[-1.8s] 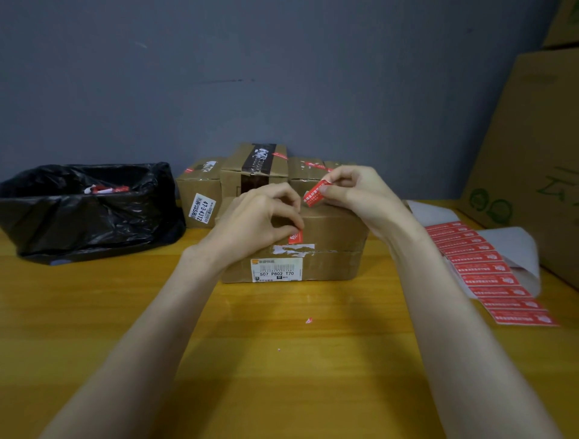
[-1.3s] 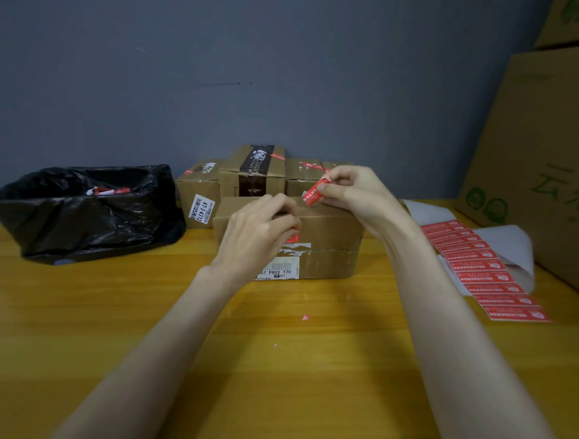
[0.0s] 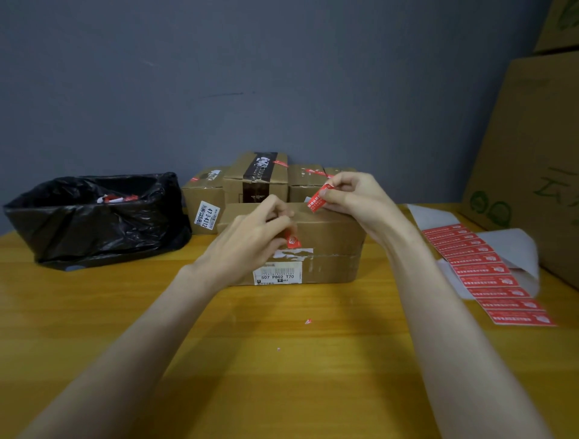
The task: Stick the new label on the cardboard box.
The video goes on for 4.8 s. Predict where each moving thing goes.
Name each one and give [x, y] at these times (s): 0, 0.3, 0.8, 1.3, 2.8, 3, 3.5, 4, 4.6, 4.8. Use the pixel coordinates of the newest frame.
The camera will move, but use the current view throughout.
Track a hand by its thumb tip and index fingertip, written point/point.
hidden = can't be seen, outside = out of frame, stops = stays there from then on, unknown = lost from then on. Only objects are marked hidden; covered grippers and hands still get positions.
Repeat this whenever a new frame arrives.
torn red label: [320, 196] [321, 197] [321, 197] [326, 191] [295, 187] [288, 181] [266, 175] [273, 174] stops
small red label scrap: [292, 241] [293, 242] [294, 247] [299, 232] [286, 191] [277, 180] hidden hidden hidden hidden
left hand: [285, 238]/[288, 229] [289, 234]/[284, 235] [288, 249]/[281, 253] [296, 231]/[292, 231] [287, 187]/[270, 168] [282, 184]/[273, 171] [274, 174]/[269, 168] [258, 173]/[256, 164] [262, 178]/[263, 174] [270, 179]/[267, 171]
right hand: [317, 193]/[320, 192] [316, 194]/[319, 192] [318, 193]/[321, 192] [320, 192]/[324, 187] [290, 185]/[288, 184] [281, 183]/[275, 184] [270, 178]/[259, 173] [277, 169]/[270, 163] [270, 177]/[267, 176] [274, 179]/[272, 175]

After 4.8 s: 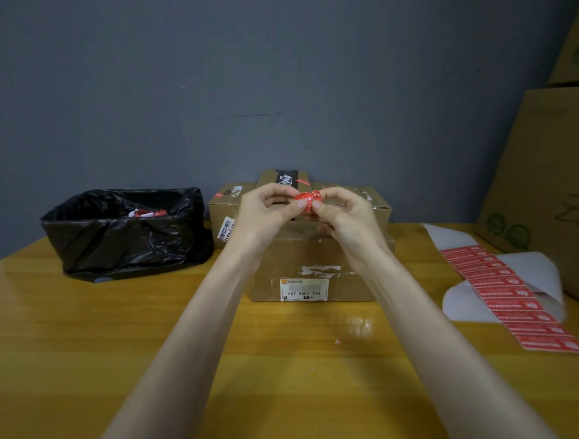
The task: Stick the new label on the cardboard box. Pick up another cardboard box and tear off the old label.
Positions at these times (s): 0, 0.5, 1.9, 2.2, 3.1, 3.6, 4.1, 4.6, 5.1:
torn red label: [308, 200] [277, 186] hidden hidden hidden hidden hidden hidden hidden
strip of red labels on backing paper: [498, 288] [498, 288] [498, 288] [498, 288] [498, 288] [486, 278] [470, 257] [369, 202] [354, 237]
left hand: [306, 200]/[304, 193] [276, 189]/[273, 175] [123, 201]/[134, 197] [126, 195]/[141, 182] [320, 253]/[337, 214] [347, 246]/[361, 221] [341, 238]/[350, 214] [318, 164]/[345, 184] [339, 203]/[338, 193]
right hand: [309, 201]/[308, 197] [276, 188]/[300, 180] [175, 185]/[167, 186] [191, 179]/[180, 179] [439, 248]/[432, 239] [467, 277]/[507, 272] [475, 214]/[469, 220] [390, 201]/[390, 199] [367, 186]/[364, 193]

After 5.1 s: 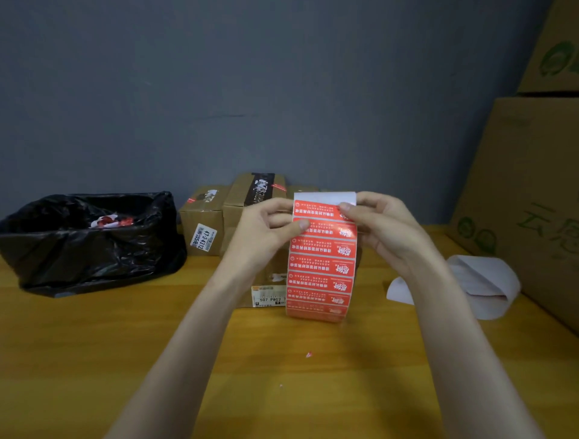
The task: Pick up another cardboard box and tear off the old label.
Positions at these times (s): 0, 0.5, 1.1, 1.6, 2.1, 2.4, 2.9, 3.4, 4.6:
strip of red labels on backing paper: [323, 255] [317, 257] [299, 268] [286, 259] [262, 250] [203, 254] [148, 290] [138, 316] [138, 316]
new red label sticker: [324, 210] [313, 216] [301, 222] [315, 203] [327, 200] [340, 195] [332, 202] [323, 207] [302, 215]
left hand: [308, 218]/[308, 207] [292, 225]/[296, 219] [293, 223]/[296, 215] [274, 214]/[276, 210] [243, 205]/[241, 201] [199, 199]/[202, 197] [147, 243]/[161, 249] [232, 216]/[235, 209] [276, 209]/[276, 197]
right hand: [337, 201]/[335, 207] [333, 200]/[339, 194] [291, 213]/[291, 210] [328, 197]/[323, 204] [351, 196]/[345, 192] [353, 188]/[347, 188] [345, 188]/[340, 195] [327, 224]/[331, 201] [320, 210]/[325, 214]

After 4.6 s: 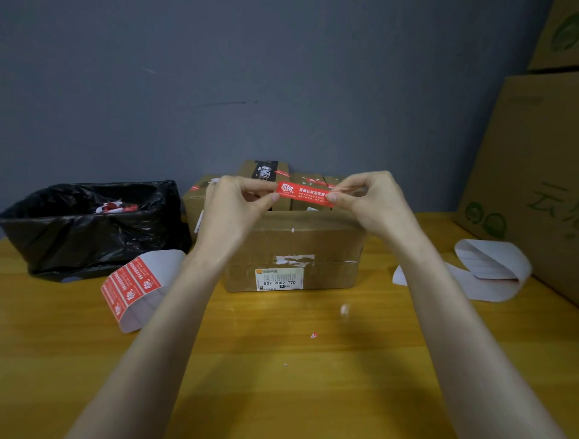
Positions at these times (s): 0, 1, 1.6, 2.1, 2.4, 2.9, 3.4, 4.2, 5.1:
cardboard box with white shipping label: [293, 251] [304, 252] [301, 286] [299, 292] stops
new red label sticker: [305, 194] [356, 158] [335, 192] [318, 221] [304, 229] [297, 236] [294, 240] [297, 255] [295, 263]
left hand: [278, 188]/[278, 176] [259, 211]/[245, 200] [260, 235]/[248, 261] [279, 195]/[279, 216] [291, 226]/[289, 229] [279, 233]/[273, 232] [271, 236]/[272, 238] [275, 253]/[276, 253] [277, 260]/[266, 241]
right hand: [323, 189]/[328, 192] [338, 222]/[358, 173] [335, 247]/[357, 205] [328, 215]/[332, 220] [316, 226]/[319, 229] [313, 237]/[315, 233] [309, 234]/[315, 235] [313, 250]/[318, 234] [309, 261]/[321, 244]

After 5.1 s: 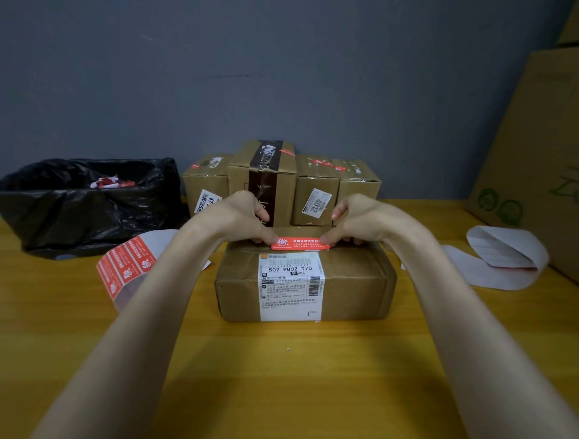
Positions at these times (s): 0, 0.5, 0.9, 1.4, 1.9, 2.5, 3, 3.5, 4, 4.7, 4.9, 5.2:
cardboard box with white shipping label: [305, 275] [305, 275] [305, 275] [305, 275] [305, 275] [305, 275] [305, 275] [305, 275] [305, 275] [305, 275] [297, 275] [299, 255]
new red label sticker: [300, 244] [300, 245] [300, 247] [300, 246] [300, 247] [301, 248] [306, 247] [299, 245] [298, 246] [298, 246] [295, 246] [298, 232]
left hand: [281, 240]/[270, 221] [280, 242]/[268, 223] [279, 242]/[269, 224] [274, 236]/[267, 228] [286, 239]/[267, 230] [289, 247]/[266, 236] [308, 246]/[280, 234] [269, 243]/[250, 223] [290, 237]/[278, 214] [282, 246]/[270, 223] [266, 225]/[246, 223] [253, 205]/[243, 215]
right hand: [315, 242]/[329, 224] [315, 245]/[329, 224] [314, 244]/[327, 224] [315, 244]/[332, 226] [314, 241]/[330, 228] [311, 248]/[329, 231] [319, 243]/[336, 231] [323, 246]/[336, 230] [314, 228]/[324, 213] [322, 241]/[329, 216] [334, 236]/[346, 225] [345, 206]/[359, 216]

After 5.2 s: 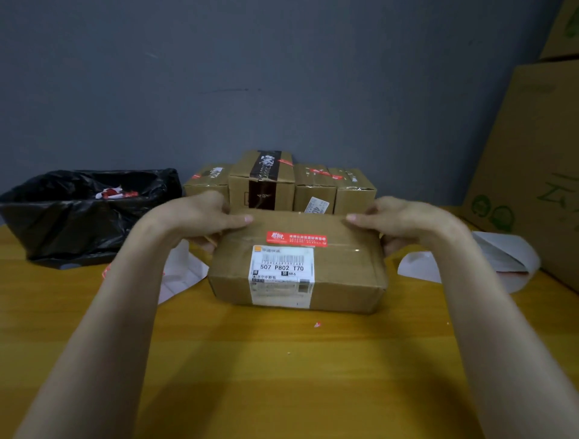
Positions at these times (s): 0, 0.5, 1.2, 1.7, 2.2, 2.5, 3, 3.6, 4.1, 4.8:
cardboard box with white shipping label: [298, 261] [309, 190] [322, 162] [314, 173] [365, 152] [378, 160] [452, 182] [405, 208] [403, 207] [404, 203]
new red label sticker: [297, 239] [304, 210] [316, 162] [317, 175] [348, 153] [367, 140] [431, 169] [394, 197] [394, 195] [395, 191]
left hand: [253, 214]/[244, 224] [264, 136]/[259, 150] [256, 158]/[246, 141] [295, 171]/[232, 127] [346, 201]/[316, 134] [344, 228]/[375, 176] [358, 212]/[351, 168] [356, 214]/[351, 174] [358, 216]/[352, 177] [370, 208]/[357, 180]
right hand: [341, 214]/[356, 223] [374, 145]/[379, 153] [383, 150]/[395, 127] [349, 159]/[392, 131] [406, 114]/[383, 147] [373, 155]/[383, 161] [457, 170]/[462, 174] [418, 196]/[416, 198] [376, 233]/[401, 213] [370, 213]/[401, 186]

